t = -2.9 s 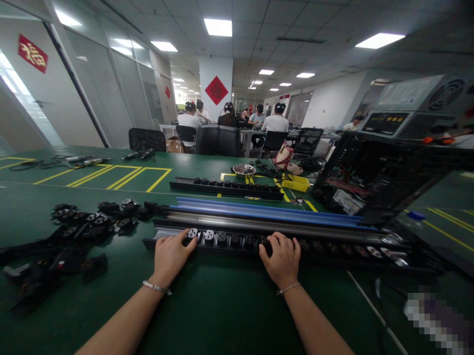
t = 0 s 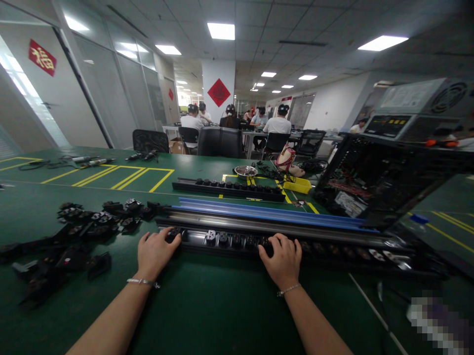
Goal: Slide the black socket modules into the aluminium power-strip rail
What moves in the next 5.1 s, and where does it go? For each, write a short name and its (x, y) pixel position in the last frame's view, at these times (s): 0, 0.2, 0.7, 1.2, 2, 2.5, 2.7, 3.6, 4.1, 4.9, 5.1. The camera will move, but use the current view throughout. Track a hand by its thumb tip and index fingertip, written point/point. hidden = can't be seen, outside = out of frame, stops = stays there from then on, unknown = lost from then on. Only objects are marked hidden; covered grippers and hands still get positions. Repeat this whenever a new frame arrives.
black socket module: (173, 234) (171, 234) (169, 233) (167, 233) (164, 233) (159, 232) (157, 232) (139, 231) (123, 233) (119, 239) (119, 239)
left hand: (180, 235)/(173, 230) (177, 235)/(170, 230) (175, 234)/(168, 229) (172, 233)/(166, 228) (169, 232)/(162, 228) (165, 231)/(159, 227) (164, 231)/(157, 227) (148, 229)/(139, 228) (132, 234)/(121, 234) (196, 239)/(199, 225) (215, 244)/(208, 230)

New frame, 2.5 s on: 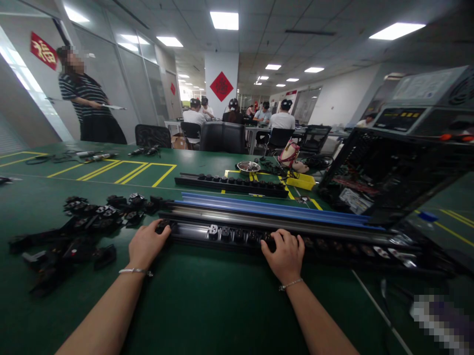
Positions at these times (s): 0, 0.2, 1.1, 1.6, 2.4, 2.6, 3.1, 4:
black socket module: (162, 226) (160, 225) (143, 225) (127, 227) (123, 232) stops
left hand: (168, 225)/(162, 221) (167, 225)/(160, 221) (151, 223)/(143, 222) (136, 228)/(125, 228) (198, 233)/(201, 220) (217, 238)/(210, 225) (217, 234)/(210, 225) (216, 233)/(211, 227)

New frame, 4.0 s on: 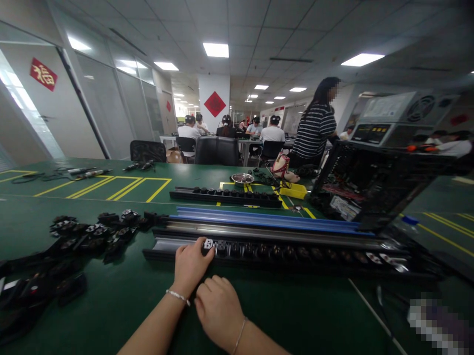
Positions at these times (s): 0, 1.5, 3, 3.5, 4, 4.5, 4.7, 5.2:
black socket module: (208, 245) (197, 244) (184, 241) (177, 241) (173, 241) (170, 241) (169, 241) (165, 241)
left hand: (212, 247)/(207, 241) (202, 246)/(194, 238) (189, 244)/(183, 237) (184, 243)/(178, 238) (178, 242)/(171, 238) (176, 242)/(168, 239) (174, 241)/(166, 239) (171, 241)/(163, 239)
right hand: (201, 295)/(201, 299) (252, 246)/(251, 247) unknown

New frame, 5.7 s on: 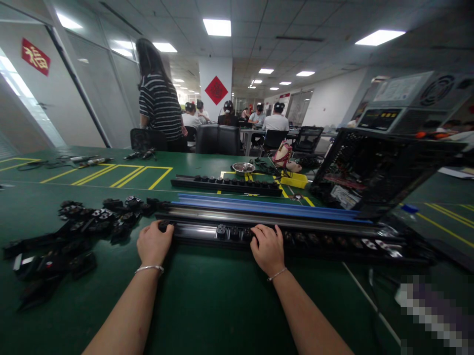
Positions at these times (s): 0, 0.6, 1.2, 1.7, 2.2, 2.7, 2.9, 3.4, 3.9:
black socket module: (164, 226) (160, 225) (154, 225) (149, 225) (134, 225) (108, 231) (107, 230) (106, 236) hidden
left hand: (169, 225)/(161, 222) (166, 224)/(160, 222) (161, 224)/(155, 223) (156, 223)/(151, 222) (142, 224)/(137, 223) (117, 228)/(107, 229) (117, 229)/(101, 232) (107, 239)/(79, 240) (127, 225)/(114, 214)

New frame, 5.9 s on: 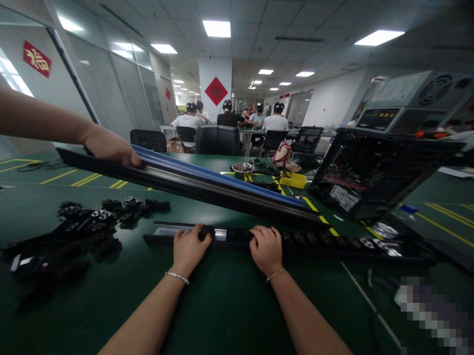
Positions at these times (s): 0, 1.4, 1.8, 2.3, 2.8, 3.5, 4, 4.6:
black socket module: (206, 232) (198, 230) (190, 230) (177, 229) (170, 230) (166, 229) (163, 228) (157, 228)
left hand: (209, 233)/(204, 227) (201, 232)/(197, 225) (194, 232)/(190, 226) (182, 231)/(178, 225) (174, 231)/(172, 225) (170, 230)/(167, 224) (167, 229)/(162, 224) (162, 228)/(157, 224)

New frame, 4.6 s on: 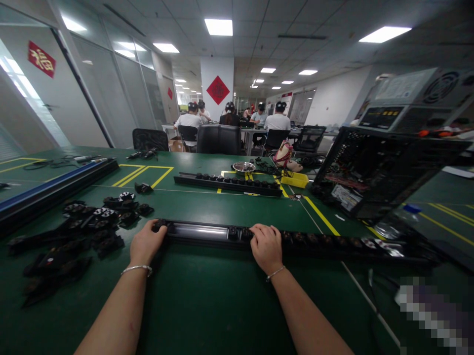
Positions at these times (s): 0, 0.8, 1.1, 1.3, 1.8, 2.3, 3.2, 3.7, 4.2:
black socket module: (159, 226) (150, 226) (146, 227) (145, 227) (128, 229) (128, 233) stops
left hand: (164, 226)/(158, 222) (156, 225)/(150, 222) (153, 225)/(147, 222) (152, 225)/(146, 222) (134, 230)/(126, 227) (133, 232)/(120, 227) (220, 238)/(220, 227) stops
right hand: (256, 235)/(249, 231) (256, 236)/(248, 231) (255, 235)/(248, 231) (254, 235)/(247, 231) (254, 236)/(247, 231) (254, 236)/(247, 230) (230, 236)/(232, 228) (232, 236)/(235, 229) (237, 236)/(239, 230)

